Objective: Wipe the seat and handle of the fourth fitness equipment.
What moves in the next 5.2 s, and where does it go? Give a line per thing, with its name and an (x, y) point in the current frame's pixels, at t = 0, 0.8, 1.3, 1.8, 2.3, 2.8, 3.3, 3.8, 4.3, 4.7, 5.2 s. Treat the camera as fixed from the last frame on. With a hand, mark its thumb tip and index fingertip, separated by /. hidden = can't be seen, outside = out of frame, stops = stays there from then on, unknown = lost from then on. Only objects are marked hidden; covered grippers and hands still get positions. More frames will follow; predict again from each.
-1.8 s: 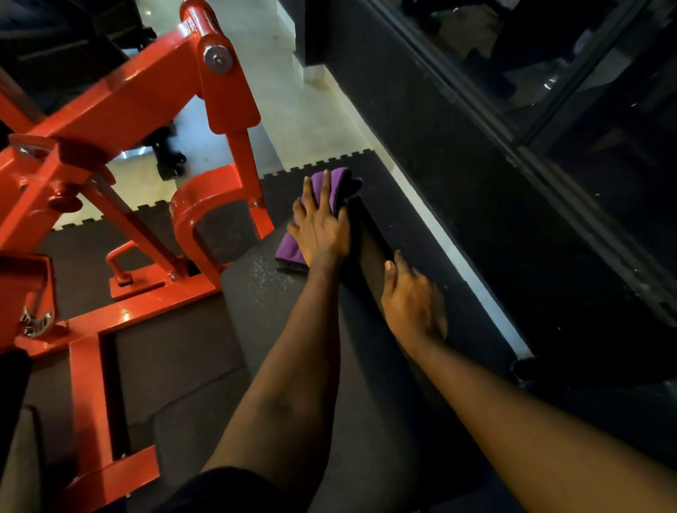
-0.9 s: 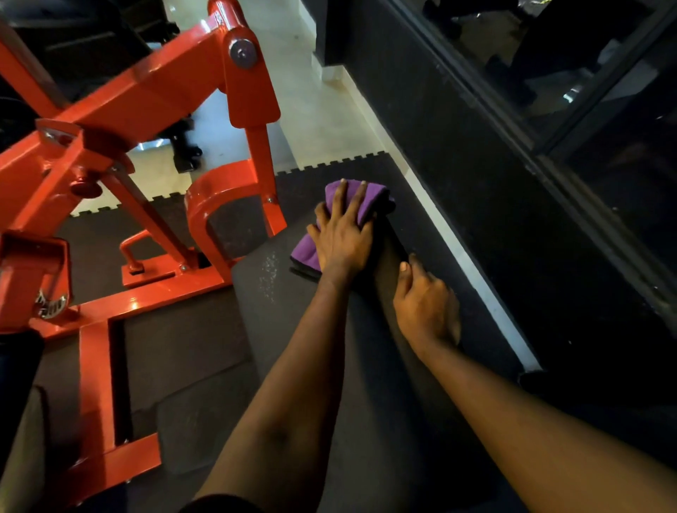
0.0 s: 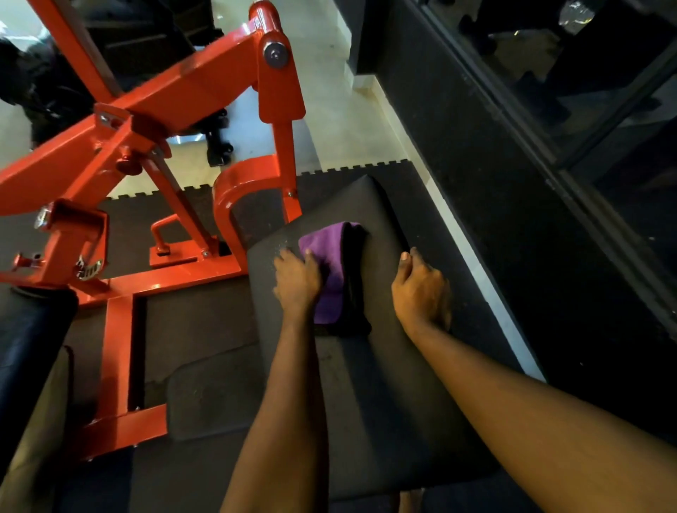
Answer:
purple cleaning cloth: (332, 275) (359, 258) (353, 224) (352, 333) (375, 326) (405, 414) (342, 442) (375, 438) (332, 453) (314, 416) (317, 348)
left hand: (310, 254)/(296, 256) (383, 245)/(361, 216) (383, 204)/(367, 179) (374, 321)/(354, 292) (405, 307)/(385, 274) (428, 383)/(404, 347) (346, 415)/(322, 392) (380, 423)/(359, 390) (343, 430)/(329, 402) (316, 384)/(299, 368) (325, 322)/(309, 303)
right hand: (408, 255)/(415, 248) (411, 260)/(413, 252) (411, 258)/(415, 247) (414, 260)/(413, 251) (437, 323)/(434, 295) (449, 342)/(440, 314) (449, 354)/(445, 323) (433, 365)/(448, 329) (425, 371)/(451, 335) (421, 359)/(439, 318) (376, 291)/(369, 253)

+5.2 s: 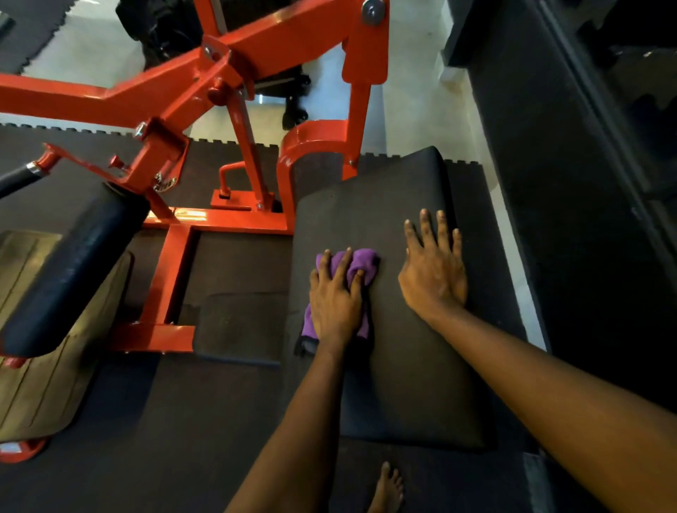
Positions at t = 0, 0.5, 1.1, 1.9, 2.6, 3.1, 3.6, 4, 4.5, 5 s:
purple cleaning cloth: (341, 296) (347, 281) (339, 218) (342, 197) (297, 275) (330, 231) (291, 373) (313, 364) (292, 426) (305, 413)
left hand: (354, 273)/(344, 254) (379, 267)/(367, 242) (369, 201)/(364, 181) (370, 179)/(365, 168) (306, 250)/(294, 245) (349, 209)/(342, 205) (291, 338)/(285, 339) (321, 323)/(321, 325) (282, 390)/(278, 390) (301, 388)/(278, 378)
right hand: (411, 255)/(413, 217) (414, 237)/(417, 214) (407, 187)/(412, 163) (406, 188)/(412, 165) (406, 187)/(412, 164) (404, 187)/(410, 164) (367, 259)/(358, 253) (369, 309)/(353, 288) stops

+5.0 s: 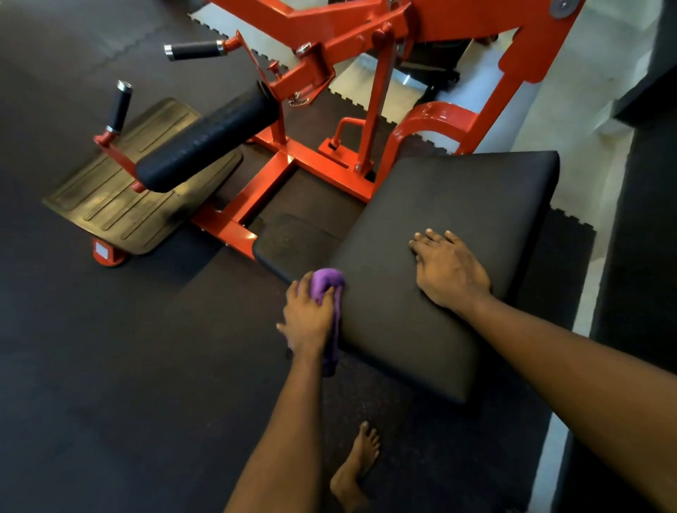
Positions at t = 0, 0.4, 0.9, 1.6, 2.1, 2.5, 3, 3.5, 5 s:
purple cleaning cloth: (322, 315) (331, 322) (436, 299) (385, 269) (477, 172) (423, 167) (357, 222) (337, 263) (512, 280)
left hand: (329, 292)/(314, 278) (352, 308)/(345, 292) (461, 323)/(449, 273) (405, 265)/(391, 239) (492, 175)/(498, 149) (435, 163)/(430, 146) (359, 226)/(353, 209) (348, 270)/(342, 250) (434, 282)/(442, 256)
right hand: (420, 254)/(412, 237) (461, 252)/(449, 235) (516, 279)/(529, 253) (516, 266)/(528, 241) (532, 210)/(542, 191) (527, 218)/(545, 187) (524, 216)/(547, 186) (518, 262)/(527, 239) (517, 258)/(546, 252)

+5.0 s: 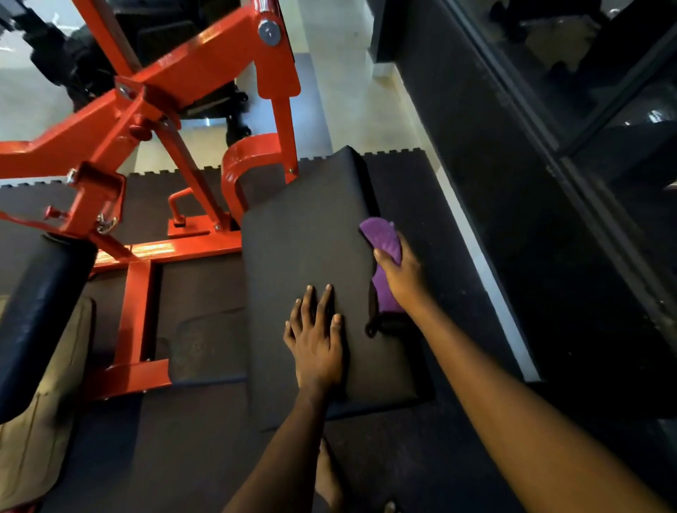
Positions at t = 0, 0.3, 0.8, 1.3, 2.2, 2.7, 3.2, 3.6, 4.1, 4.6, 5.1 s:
purple cleaning cloth: (385, 269) (399, 320) (376, 247) (349, 181) (327, 168) (334, 170) (310, 183) (266, 202) (257, 205) (257, 208) (269, 197)
left hand: (334, 317)/(326, 288) (334, 316)/(325, 288) (319, 259)/(314, 251) (327, 254)/(315, 241) (311, 218)/(304, 227) (311, 189)/(295, 208) (308, 193)/(290, 205) stops
right hand: (376, 253)/(391, 231) (391, 295)/(405, 268) (368, 236)/(379, 212) (349, 164)/(351, 151) (321, 150)/(318, 145) (319, 162)/(306, 171) (299, 183)/(287, 194) (257, 199)/(256, 210) (247, 207)/(244, 217) (242, 209)/(238, 215) (254, 197)/(266, 212)

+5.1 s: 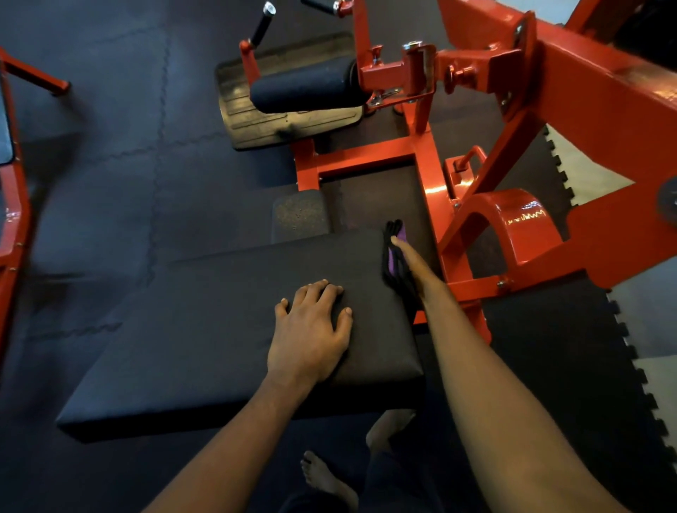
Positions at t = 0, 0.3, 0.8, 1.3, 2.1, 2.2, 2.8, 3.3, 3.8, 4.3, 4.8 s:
purple cleaning cloth: (397, 256) (395, 254) (412, 301) (426, 403) outside outside (65, 419) (84, 403) (94, 389) (130, 339) (166, 281)
left hand: (346, 306)/(340, 283) (343, 306)/(338, 285) (335, 301)/(338, 292) (266, 333)/(285, 316) outside outside (52, 404)/(63, 386) (84, 373)/(87, 351) (85, 376)/(107, 352) (118, 330)/(144, 318) (168, 269)/(177, 273)
right hand: (389, 237)/(375, 255) (389, 239)/(375, 258) (395, 292)/(390, 285) (417, 374)/(411, 355) (0, 459)/outside (9, 450)/(12, 430) (140, 373)/(156, 359) (137, 370)/(158, 347) (156, 352)/(183, 326) (146, 349)/(190, 319) (146, 346)/(188, 316)

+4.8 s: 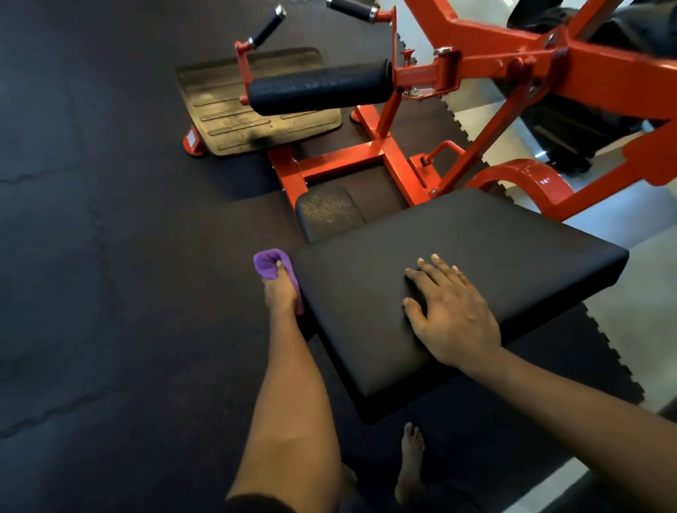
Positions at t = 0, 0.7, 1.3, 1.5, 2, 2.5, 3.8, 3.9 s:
purple cleaning cloth: (279, 275) (278, 270) (335, 257) (324, 234) (381, 238) (350, 298) (278, 151) (300, 175)
left hand: (283, 260)/(288, 264) (284, 266)/(284, 264) (371, 254)/(362, 226) (357, 224)/(346, 215) (420, 248)/(412, 226) (368, 277)/(365, 266) (283, 159)/(280, 158) (310, 199)/(302, 200)
right hand: (409, 296)/(411, 268) (410, 297)/(415, 264) (430, 293)/(438, 250) (430, 295)/(436, 251) (439, 291)/(458, 240) (431, 292)/(440, 256) (373, 199)/(370, 195) (388, 218)/(390, 215)

